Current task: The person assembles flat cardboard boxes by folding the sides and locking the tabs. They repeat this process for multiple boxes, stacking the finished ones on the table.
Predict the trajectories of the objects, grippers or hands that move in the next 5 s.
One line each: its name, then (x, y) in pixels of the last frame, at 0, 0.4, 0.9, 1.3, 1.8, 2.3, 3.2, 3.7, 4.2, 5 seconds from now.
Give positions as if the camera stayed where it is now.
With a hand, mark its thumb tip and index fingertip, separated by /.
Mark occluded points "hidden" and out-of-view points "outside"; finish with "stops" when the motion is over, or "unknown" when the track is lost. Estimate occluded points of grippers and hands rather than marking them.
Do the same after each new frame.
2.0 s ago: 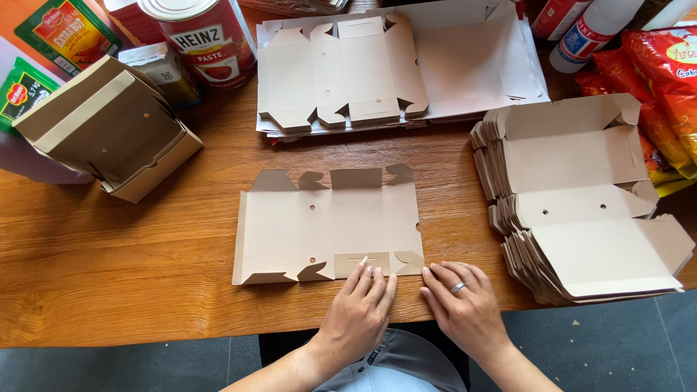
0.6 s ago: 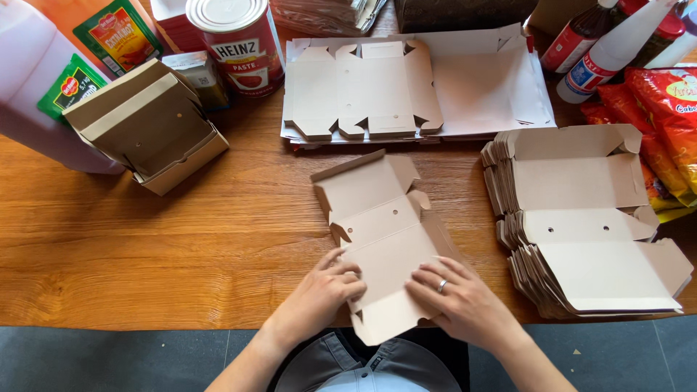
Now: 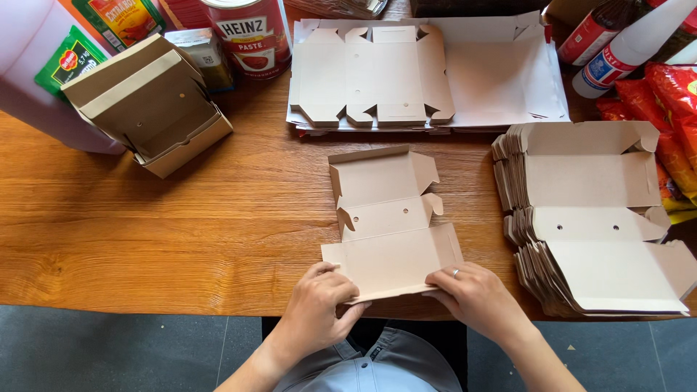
brown cardboard box blank: (388, 229) (384, 224) (378, 220) (383, 215) (383, 213) (383, 213) (382, 216) (395, 215) (415, 226) (407, 223)
left hand: (360, 306)/(353, 304) (359, 277)/(348, 263) (370, 293)/(382, 281) (376, 306)/(373, 271) (378, 310)/(371, 274) (353, 307)/(351, 275) (352, 310)/(353, 275) (344, 265)/(363, 246) (374, 299)/(381, 276) (360, 297)/(359, 290)
right hand: (429, 289)/(429, 283) (416, 269)/(429, 248) (408, 268)/(425, 241) (384, 298)/(374, 275) (381, 304)/(378, 274) (421, 290)/(421, 269) (425, 287)/(424, 269) (437, 281)/(434, 259) (417, 301)/(402, 301) (376, 292)/(378, 293)

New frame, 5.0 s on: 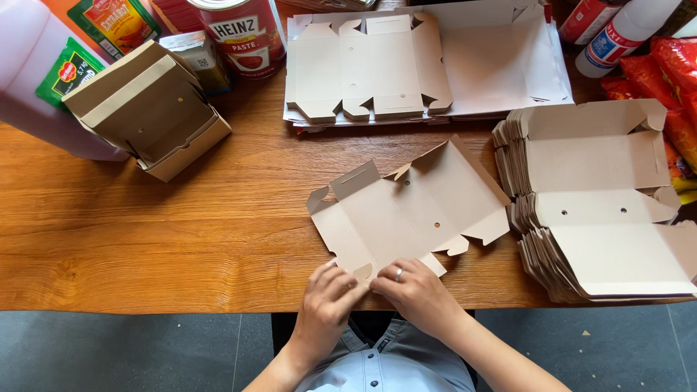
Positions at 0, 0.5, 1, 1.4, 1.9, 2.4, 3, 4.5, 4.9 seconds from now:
left hand: (361, 291)/(359, 284) (364, 319)/(368, 293) (348, 324)/(359, 297) (364, 322)/(371, 292) (391, 292)/(383, 271) (384, 274)/(383, 262) (398, 310)/(393, 275) (391, 302)/(397, 273) (389, 272)/(403, 262)
right hand: (377, 286)/(378, 287) (371, 306)/(374, 289) (376, 310)/(374, 289) (381, 306)/(380, 285) (418, 276)/(405, 275) (412, 267)/(405, 264) (393, 301)/(393, 276) (441, 273)/(424, 260) (435, 260)/(431, 257)

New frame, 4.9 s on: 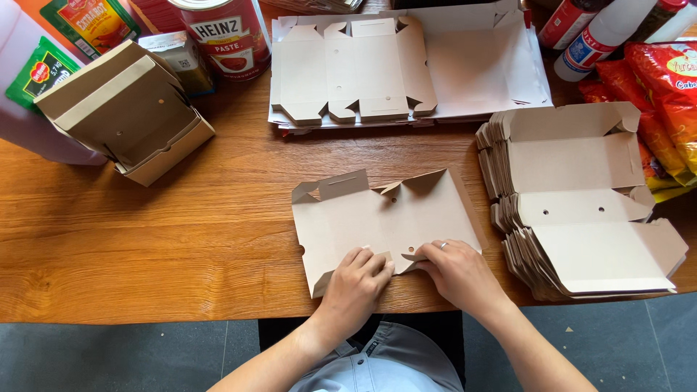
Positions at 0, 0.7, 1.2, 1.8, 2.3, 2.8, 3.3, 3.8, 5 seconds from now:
brown cardboard box blank: (387, 229) (382, 227) (379, 228) (379, 227) (379, 228) (356, 222) stops
left hand: (377, 274)/(390, 263) (386, 289)/(401, 269) (387, 293)/(400, 267) (387, 291)/(401, 266) (404, 284)/(411, 254) (375, 283)/(378, 274) (380, 269)/(391, 268) (389, 296)/(398, 266) (384, 296)/(393, 266)
right hand: (422, 261)/(418, 258) (416, 264)/(425, 245) (410, 286)/(405, 265) (413, 280)/(417, 260) (423, 270)/(422, 258) (420, 282)/(419, 284) (418, 267)/(428, 263) (399, 295)/(398, 271) (426, 276)/(435, 263)

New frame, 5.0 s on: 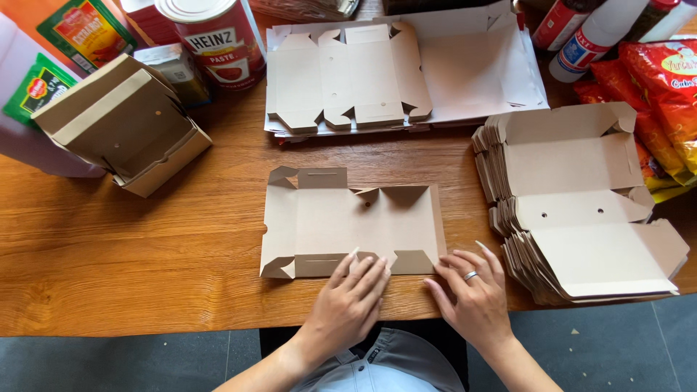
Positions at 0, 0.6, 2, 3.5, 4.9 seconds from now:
brown cardboard box blank: (352, 225) (348, 227) (336, 208) (322, 205) (310, 222)
left hand: (383, 302)/(392, 272) (313, 275)/(307, 269) (329, 261)/(346, 250) (342, 253)/(354, 237) (357, 244)/(354, 239)
right hand: (425, 280)/(434, 268) (364, 270)/(365, 244) (381, 239)/(368, 243) (365, 238)/(358, 242) (358, 253)/(353, 255)

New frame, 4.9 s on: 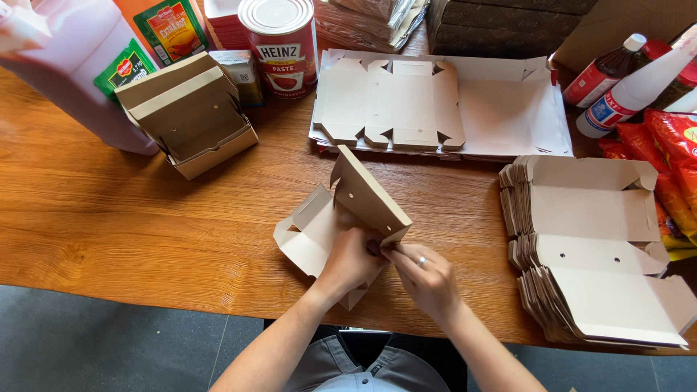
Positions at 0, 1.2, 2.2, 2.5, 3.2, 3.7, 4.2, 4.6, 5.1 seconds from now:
brown cardboard box blank: (346, 226) (359, 286) (353, 284) (351, 282) stops
left hand: (386, 255)/(383, 250) (376, 254)/(389, 253) (387, 266)/(396, 266) (388, 263)/(395, 261) (379, 266)/(389, 262) (381, 268)/(390, 268) (381, 272)/(389, 273) (384, 275)/(391, 276) (384, 265)/(390, 269)
right hand: (390, 262)/(385, 263) (426, 278)/(426, 275) (409, 256)/(408, 255) (407, 254)/(404, 251) (409, 253)/(408, 252) (410, 253)/(407, 254) (407, 252)/(405, 253) (407, 254)/(406, 255) (407, 264)/(408, 268)

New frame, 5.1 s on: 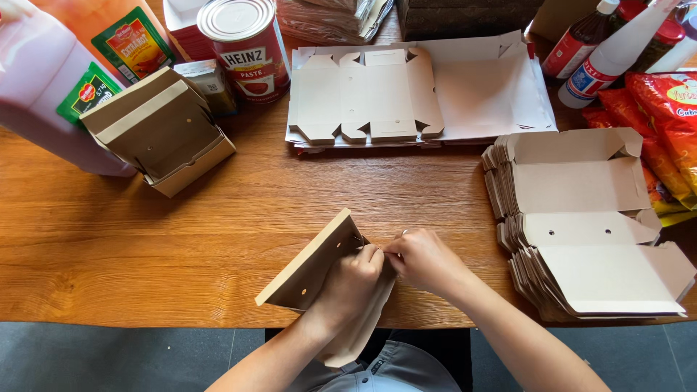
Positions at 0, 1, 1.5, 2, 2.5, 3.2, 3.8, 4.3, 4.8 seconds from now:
brown cardboard box blank: (333, 285) (341, 287) (355, 272) (359, 261) (358, 242) (353, 229) (356, 222) (354, 220) (349, 220)
left hand: (370, 263)/(377, 266) (312, 296)/(309, 262) (300, 307)/(273, 253) (321, 314)/(332, 304) (329, 293)/(342, 287) (340, 278)/(343, 266) (344, 276)/(358, 261) (336, 280)/(364, 266) (342, 279)/(358, 268)
right hand: (390, 259)/(392, 264) (393, 252)/(394, 259) (392, 227)/(398, 232) (387, 236)/(407, 226) (375, 318)/(376, 299) (408, 275)/(406, 276) (396, 268)/(395, 267) (393, 267)/(382, 263) (387, 267)/(375, 260)

